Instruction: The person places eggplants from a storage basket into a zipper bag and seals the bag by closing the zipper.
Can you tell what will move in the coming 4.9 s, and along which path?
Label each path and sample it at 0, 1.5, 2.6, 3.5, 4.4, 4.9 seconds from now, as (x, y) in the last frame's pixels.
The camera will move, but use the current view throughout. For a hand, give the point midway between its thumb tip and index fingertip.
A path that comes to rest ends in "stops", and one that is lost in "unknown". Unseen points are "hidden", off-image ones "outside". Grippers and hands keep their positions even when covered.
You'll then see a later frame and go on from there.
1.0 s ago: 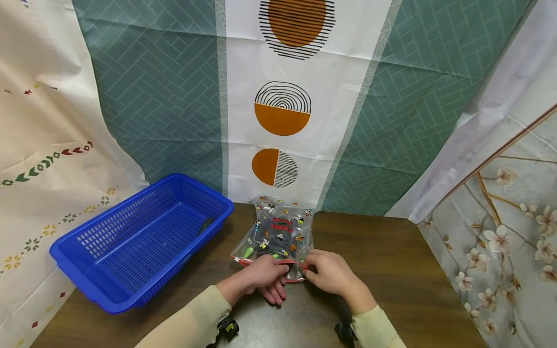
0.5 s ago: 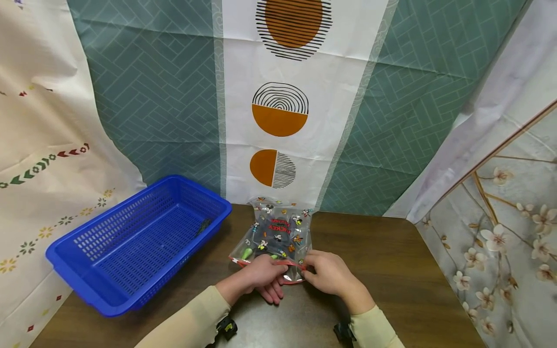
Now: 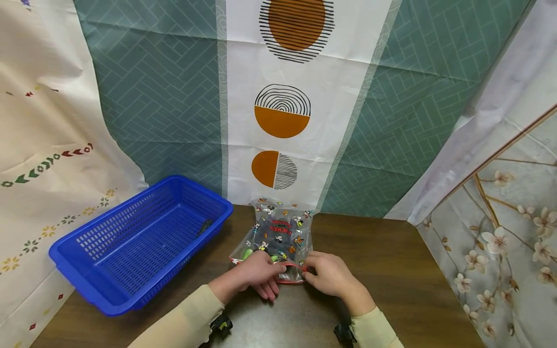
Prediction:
dark eggplant with green stem: (202, 231) hidden hidden (200, 231) (195, 236) (191, 239)
left hand: (280, 278) (243, 218) (203, 212) (196, 225) unknown

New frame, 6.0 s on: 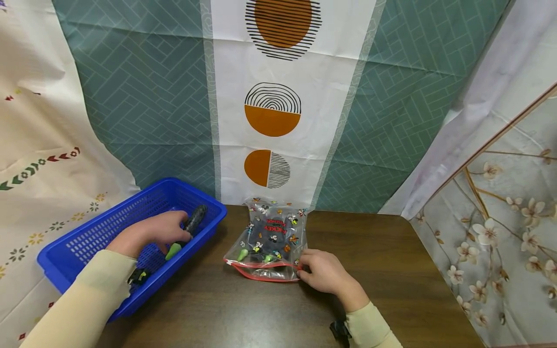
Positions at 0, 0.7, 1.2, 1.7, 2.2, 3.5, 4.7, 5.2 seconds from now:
dark eggplant with green stem: (190, 228) (192, 222) (199, 219) (209, 219) (220, 227) (250, 253) (264, 279) (266, 284)
left hand: (186, 234) (191, 231) (198, 226) (208, 229) (220, 236) (247, 262) (264, 284) (266, 290)

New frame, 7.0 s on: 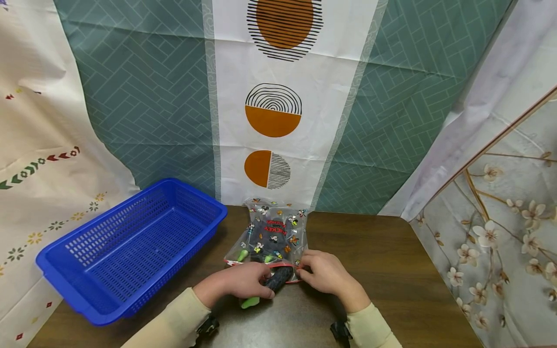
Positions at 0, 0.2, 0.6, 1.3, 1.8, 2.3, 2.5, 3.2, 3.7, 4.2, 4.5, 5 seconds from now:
dark eggplant with green stem: (274, 283) (275, 280) (278, 278) (279, 274) (280, 272) (283, 269) (285, 265) (290, 255) (290, 253) (292, 249) (293, 247) (293, 244)
left hand: (267, 296) (270, 292) (272, 291) (268, 292) (260, 297) (265, 298) (267, 297) (279, 285) (280, 279) (277, 285) (278, 283) (281, 280)

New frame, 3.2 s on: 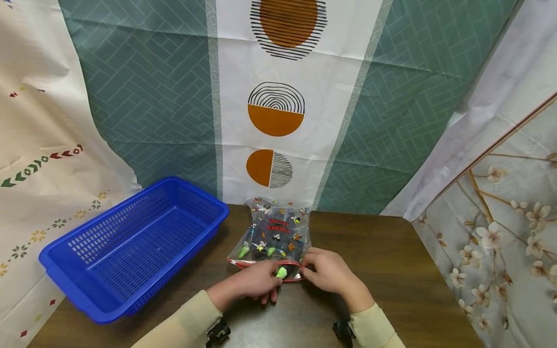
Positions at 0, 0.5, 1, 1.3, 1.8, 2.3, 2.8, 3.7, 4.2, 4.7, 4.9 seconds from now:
dark eggplant with green stem: (292, 254) (292, 252) (293, 248) (295, 246) (295, 243) (296, 240) stops
left hand: (281, 284) (281, 278) (279, 285) (280, 283) (282, 280) (285, 277) (285, 276) (239, 253) (227, 256) (225, 266) (228, 267)

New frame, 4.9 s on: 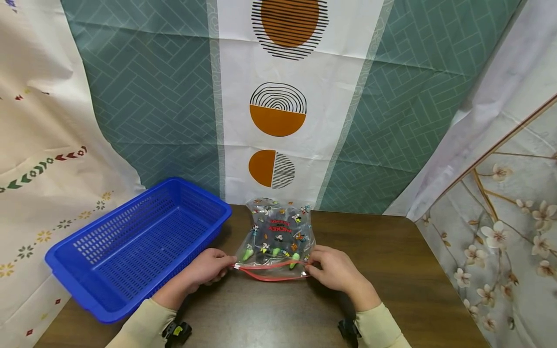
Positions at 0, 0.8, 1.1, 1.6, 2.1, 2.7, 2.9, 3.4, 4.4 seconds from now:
right hand: (306, 270) (280, 268) (261, 271) (241, 269) (238, 271) (238, 272) (239, 271) (238, 271) (244, 270)

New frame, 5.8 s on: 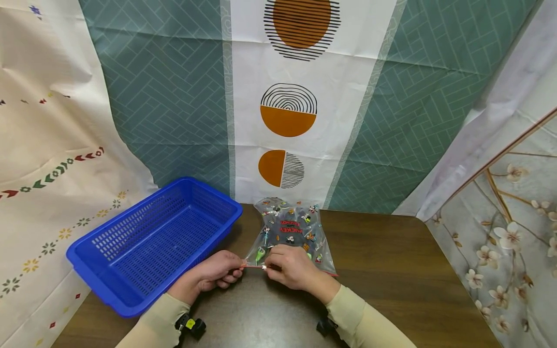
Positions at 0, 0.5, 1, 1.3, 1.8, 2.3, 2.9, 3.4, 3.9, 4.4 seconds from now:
right hand: (264, 269) (269, 270) (275, 269) (278, 270) (284, 270) (289, 272) (296, 272) (302, 274) (308, 274) (315, 273)

